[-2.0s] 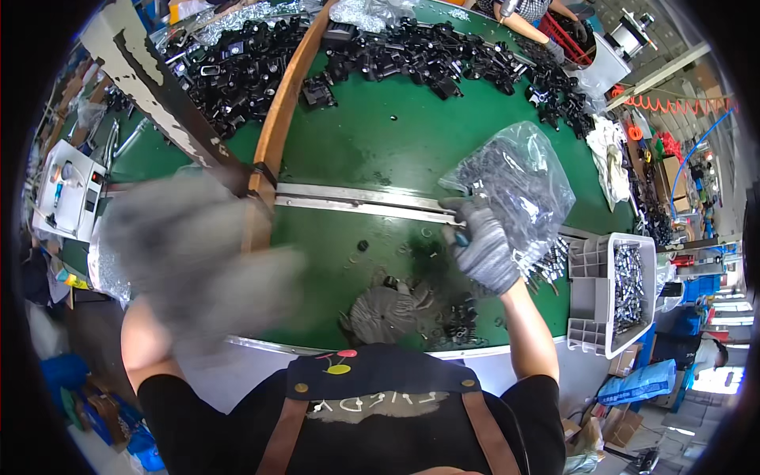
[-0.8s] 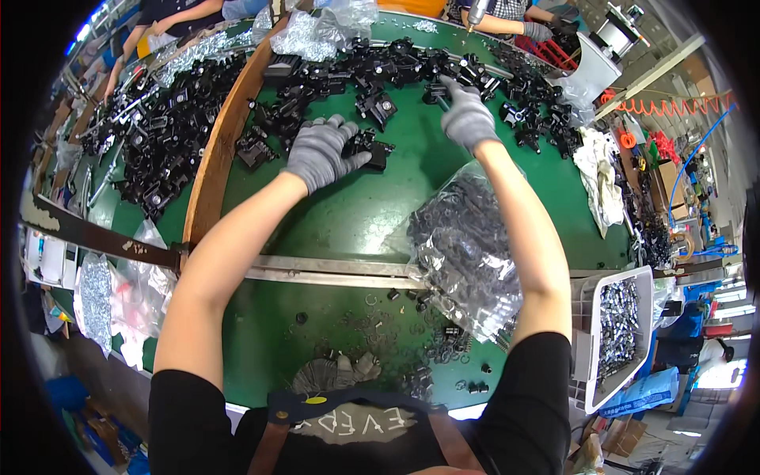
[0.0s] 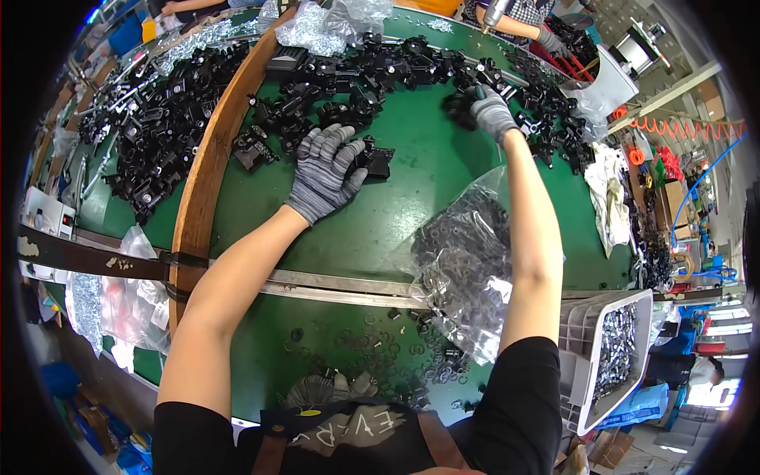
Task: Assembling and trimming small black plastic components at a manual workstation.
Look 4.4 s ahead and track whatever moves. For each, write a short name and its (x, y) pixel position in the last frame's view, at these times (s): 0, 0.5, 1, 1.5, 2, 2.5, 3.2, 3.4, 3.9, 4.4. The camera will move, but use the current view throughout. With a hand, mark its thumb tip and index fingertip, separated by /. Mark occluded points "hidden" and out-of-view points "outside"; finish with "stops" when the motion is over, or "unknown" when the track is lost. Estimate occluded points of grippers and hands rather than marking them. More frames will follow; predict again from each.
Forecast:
green-handled pliers: (482, 97) (482, 79) (351, 133) (420, 59) (372, 102) (427, 61) (365, 106) (365, 133) (351, 345) (507, 356)
black plastic housing: hidden hidden hidden hidden hidden hidden hidden hidden (322, 364) (304, 414)
black plastic housing: (373, 160) (401, 134) hidden hidden hidden hidden hidden hidden hidden hidden
bunch of black plastic housings: (463, 107) (472, 84) (324, 138) hidden hidden hidden hidden hidden hidden hidden
bunch of black plastic housings: hidden hidden (391, 71) (391, 67) (344, 108) (303, 117) hidden hidden hidden hidden
bunch of black plastic housings: hidden hidden hidden hidden (406, 66) (393, 67) (346, 123) (347, 150) hidden hidden
left hand: (364, 169)/(362, 142) (385, 167)/(390, 142) (351, 193)/(344, 158) (361, 211)/(359, 183) (356, 225)/(354, 203) (333, 239)/(332, 220) (336, 236)/(335, 220) (335, 239)/(331, 221) (308, 343)/(345, 322) (300, 415)/(310, 380)
right hand: (471, 99)/(465, 88) (478, 84)/(469, 70) (346, 151)/(321, 126) (405, 51)/(416, 41) (363, 109)/(365, 90) (422, 68)/(413, 47) (374, 118)/(361, 93) (347, 145)/(349, 121) (331, 355)/(286, 318) (476, 366)/(484, 339)

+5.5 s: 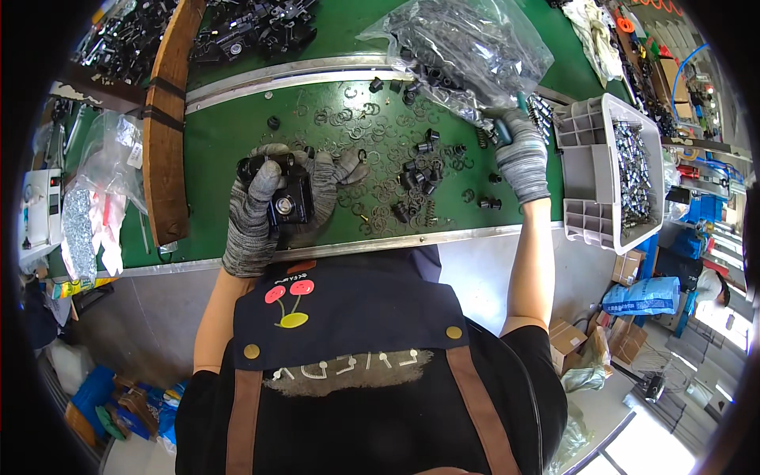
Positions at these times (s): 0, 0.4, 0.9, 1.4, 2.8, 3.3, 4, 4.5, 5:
green-handled pliers: (508, 126) (529, 106) (524, 144) (459, 147) (525, 191) (537, 182) (314, 191) (478, 193) (405, 199)
black plastic housing: (283, 194) (290, 194) (281, 202) (277, 205) (305, 204) (292, 205) (289, 217) stops
silver pin with spring: hidden hidden hidden hidden hidden (542, 137) (279, 185) hidden hidden
left hand: (271, 166)/(282, 150) (280, 163)/(290, 150) (271, 181)/(274, 154) (257, 178)/(274, 160) (265, 159)/(314, 160) (242, 155)/(299, 168) (254, 153)/(309, 162) (283, 165)/(295, 168) (270, 161)/(300, 169)
right hand: (510, 129)/(498, 110) (526, 109)/(530, 93) (514, 142)/(513, 121) (435, 137)/(444, 109) (522, 192)/(530, 177) (536, 142)/(539, 135) (286, 195)/(287, 157) (493, 194)/(553, 138) (401, 191)/(460, 162)

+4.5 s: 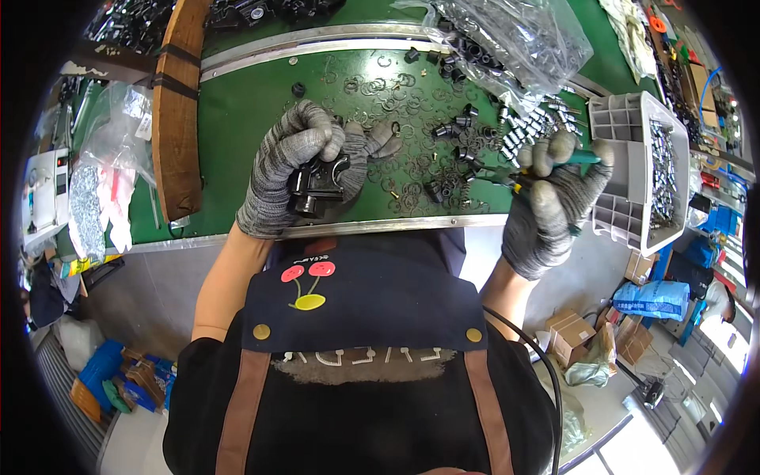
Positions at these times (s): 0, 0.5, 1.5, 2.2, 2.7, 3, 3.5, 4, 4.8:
green-handled pliers: (531, 180) (448, 179) (472, 143) (467, 141) (469, 144) (470, 143) (466, 138) (244, 161) (198, 212)
black plastic housing: (318, 184) (317, 184) (317, 178) (319, 185) (322, 184) (322, 185) (317, 183) (330, 194) (344, 202)
silver pin with spring: hidden hidden hidden hidden hidden hidden hidden (330, 170) (351, 183)
left hand: (312, 132)/(326, 137) (299, 127)/(331, 138) (301, 120)/(334, 130) (296, 129)/(327, 137) (298, 130)/(330, 136) (299, 133)/(328, 137) (294, 132)/(330, 136) (312, 147)/(347, 138) (351, 177)/(358, 150)
right hand: (551, 186)/(609, 133) (446, 170)/(510, 145) (479, 121)/(535, 105) (473, 153)/(505, 95) (462, 159)/(489, 94) (463, 159)/(490, 96) (458, 139)/(484, 92) (237, 116)/outside (208, 245)/(197, 88)

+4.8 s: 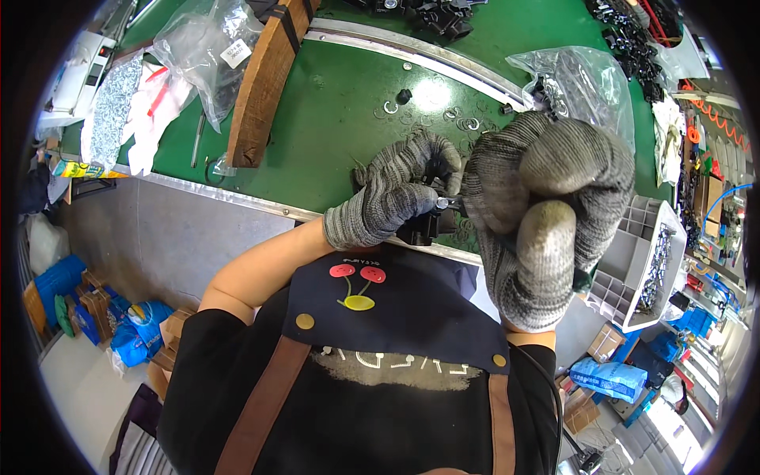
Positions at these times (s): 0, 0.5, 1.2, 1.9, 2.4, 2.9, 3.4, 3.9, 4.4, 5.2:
green-handled pliers: (493, 208) (562, 150) (512, 200) (490, 214) (527, 112) (470, 190) (519, 175) (513, 190) (488, 172) (489, 216)
black plastic housing: (430, 217) (420, 198) (426, 207) (423, 206) (421, 205) (412, 213) (419, 198) (422, 202) (417, 204) (424, 209)
silver pin with spring: (442, 203) (440, 198) (436, 189) (429, 189) (424, 188) hidden hidden hidden hidden hidden
left hand: (446, 199)/(456, 177) (425, 178)/(444, 137) (435, 186)/(448, 156) (418, 192)/(433, 146) (428, 171)/(443, 155) (428, 179)/(436, 154) (421, 169)/(434, 146) (423, 175)/(438, 151) (433, 189)/(437, 160) (437, 187)/(445, 156)
right hand: (501, 242)/(548, 118) (562, 172)/(573, 92) (588, 265)/(605, 146) (418, 194)/(455, 148) (524, 104)/(523, 86) (425, 197)/(437, 156) (446, 181)/(462, 142) (523, 166)/(616, 94) (430, 189)/(474, 157) (452, 188)/(483, 159)

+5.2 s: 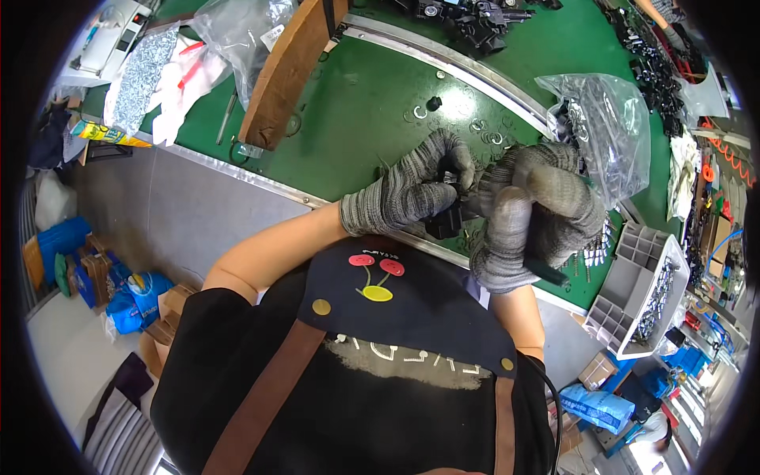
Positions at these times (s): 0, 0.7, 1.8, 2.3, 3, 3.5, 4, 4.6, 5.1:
green-handled pliers: (511, 226) (528, 215) (577, 197) (582, 204) (582, 235) (608, 240) (503, 198) (577, 237) (569, 204)
black plastic housing: hidden hidden hidden (550, 43) (481, 161) (451, 194) (442, 206) (439, 209) (452, 205)
left hand: (461, 194)/(471, 166) (471, 212)/(463, 181) outside (569, 27)/(554, 31) (490, 162)/(492, 123) (439, 122)/(475, 155) (459, 138)/(469, 163) (458, 171)/(455, 176) (470, 171)/(473, 176)
right hand: (480, 196)/(512, 173) (521, 171)/(550, 147) (572, 172)/(578, 156) (568, 173)/(598, 150) (573, 218)/(581, 210) (593, 230)/(603, 222) (460, 186)/(485, 161) (576, 237)/(623, 220) (573, 206)/(602, 182)

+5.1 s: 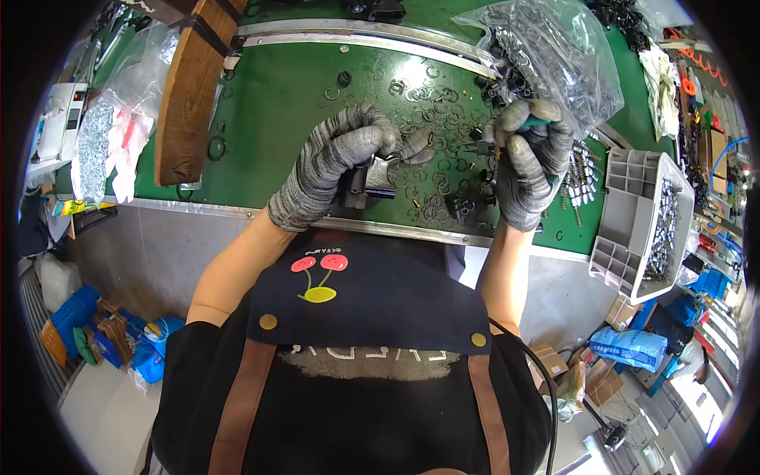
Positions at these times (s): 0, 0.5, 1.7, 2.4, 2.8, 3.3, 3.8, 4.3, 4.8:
green-handled pliers: (511, 140) (501, 127) (327, 157) (306, 154) (354, 112) (356, 126) (486, 90) (436, 135) (340, 150)
silver pin with spring: hidden hidden (390, 164) (375, 166) (370, 164) (363, 162) (356, 160) hidden hidden
left hand: (374, 139)/(386, 142) (375, 141)/(389, 140) (382, 156)/(392, 137) (371, 156)/(383, 133) (374, 179)/(377, 131) (371, 202)/(389, 172) (341, 141)/(372, 127) (358, 160)/(368, 130) (371, 171)/(378, 134)
right hand: (515, 141)/(546, 103) (505, 136)/(509, 87) (321, 131)/outside (310, 187)/(392, 60) (263, 197)/(300, 67) (284, 134)/(284, 74) (470, 83)/(477, 75) (391, 129)/(423, 71) (374, 159)/(431, 57)

